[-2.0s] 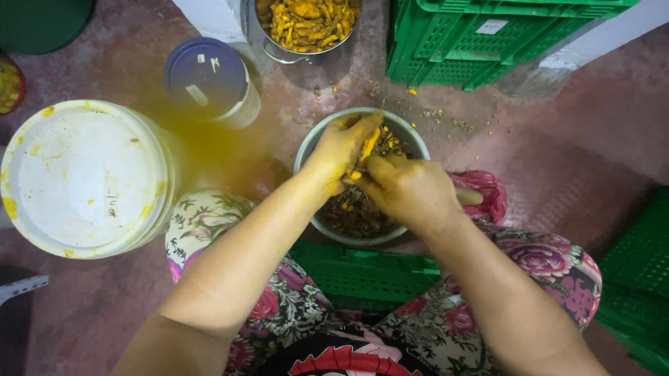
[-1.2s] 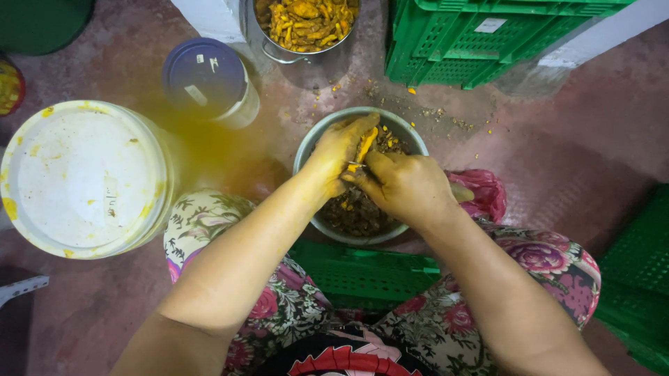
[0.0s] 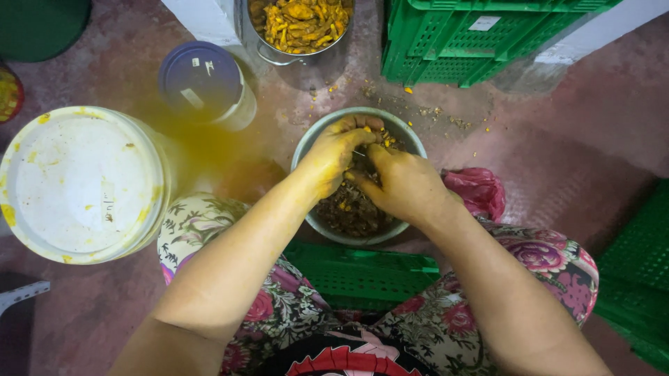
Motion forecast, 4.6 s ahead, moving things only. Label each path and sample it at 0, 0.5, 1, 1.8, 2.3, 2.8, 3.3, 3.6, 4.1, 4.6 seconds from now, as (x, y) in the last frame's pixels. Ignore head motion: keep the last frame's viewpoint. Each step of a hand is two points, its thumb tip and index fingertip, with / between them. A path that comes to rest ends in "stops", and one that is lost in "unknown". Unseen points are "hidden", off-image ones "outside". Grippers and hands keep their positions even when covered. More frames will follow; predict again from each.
left hand: (371, 135)/(379, 124) (374, 135)/(381, 127) (372, 116)/(383, 107) (393, 120)/(386, 113) (396, 117)/(389, 110) (390, 116)/(385, 112) (390, 120)/(385, 116) (389, 122)/(385, 118) (389, 126)/(388, 122) (375, 129)/(383, 123)
right hand: (360, 183)/(372, 162) (357, 183)/(373, 163) (355, 170)/(379, 145) (364, 171)/(376, 144) (364, 173)/(375, 148) (361, 172)/(373, 152) (363, 173)/(374, 154) (364, 173)/(375, 154) (366, 175)/(375, 153) (365, 181)/(376, 152)

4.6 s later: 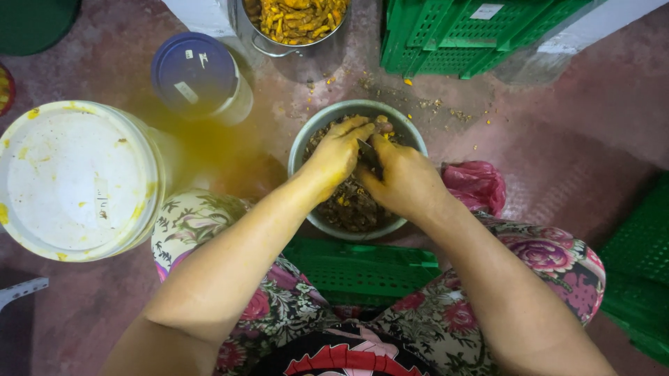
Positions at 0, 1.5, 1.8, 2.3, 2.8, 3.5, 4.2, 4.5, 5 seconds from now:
knife: (367, 150) (383, 124) (381, 133) (386, 129) (365, 146) (378, 134) (368, 146) (382, 153) (365, 149)
left hand: (374, 123)/(382, 117) (378, 113)/(377, 108) (381, 122)/(382, 116) (382, 106)/(388, 108) (381, 103)/(384, 112) (385, 99)/(386, 110) (390, 105)/(387, 113) (390, 104)/(389, 115) (391, 99)/(395, 113)
right hand: (364, 177)/(374, 147) (360, 149)/(391, 129) (361, 141)/(393, 132) (361, 145)/(389, 127) (355, 161)/(372, 145) (358, 155)/(382, 127) (362, 163)/(376, 154) (361, 163)/(381, 143) (358, 161)/(372, 158)

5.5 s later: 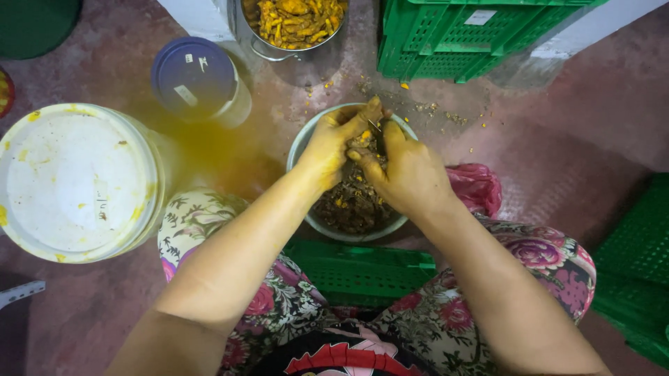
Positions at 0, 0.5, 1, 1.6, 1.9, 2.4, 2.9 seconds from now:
turmeric root piece: (363, 137) (361, 137) (359, 135) (353, 129) (355, 134) (360, 152) (355, 214)
knife: (377, 133) (375, 134) (365, 149) (392, 177) (406, 192) (416, 211) hidden
left hand: (386, 100)/(387, 110) (383, 96)/(385, 107) (372, 100)/(373, 108) (368, 91)/(374, 107) (365, 127)/(360, 120) (356, 161)/(353, 144) (355, 222)/(361, 198)
right hand: (360, 157)/(386, 132) (354, 154)/(383, 133) (354, 156)/(365, 149) (379, 137)/(373, 136) (409, 138)/(405, 139) (407, 162)/(395, 178) (367, 217)/(360, 179)

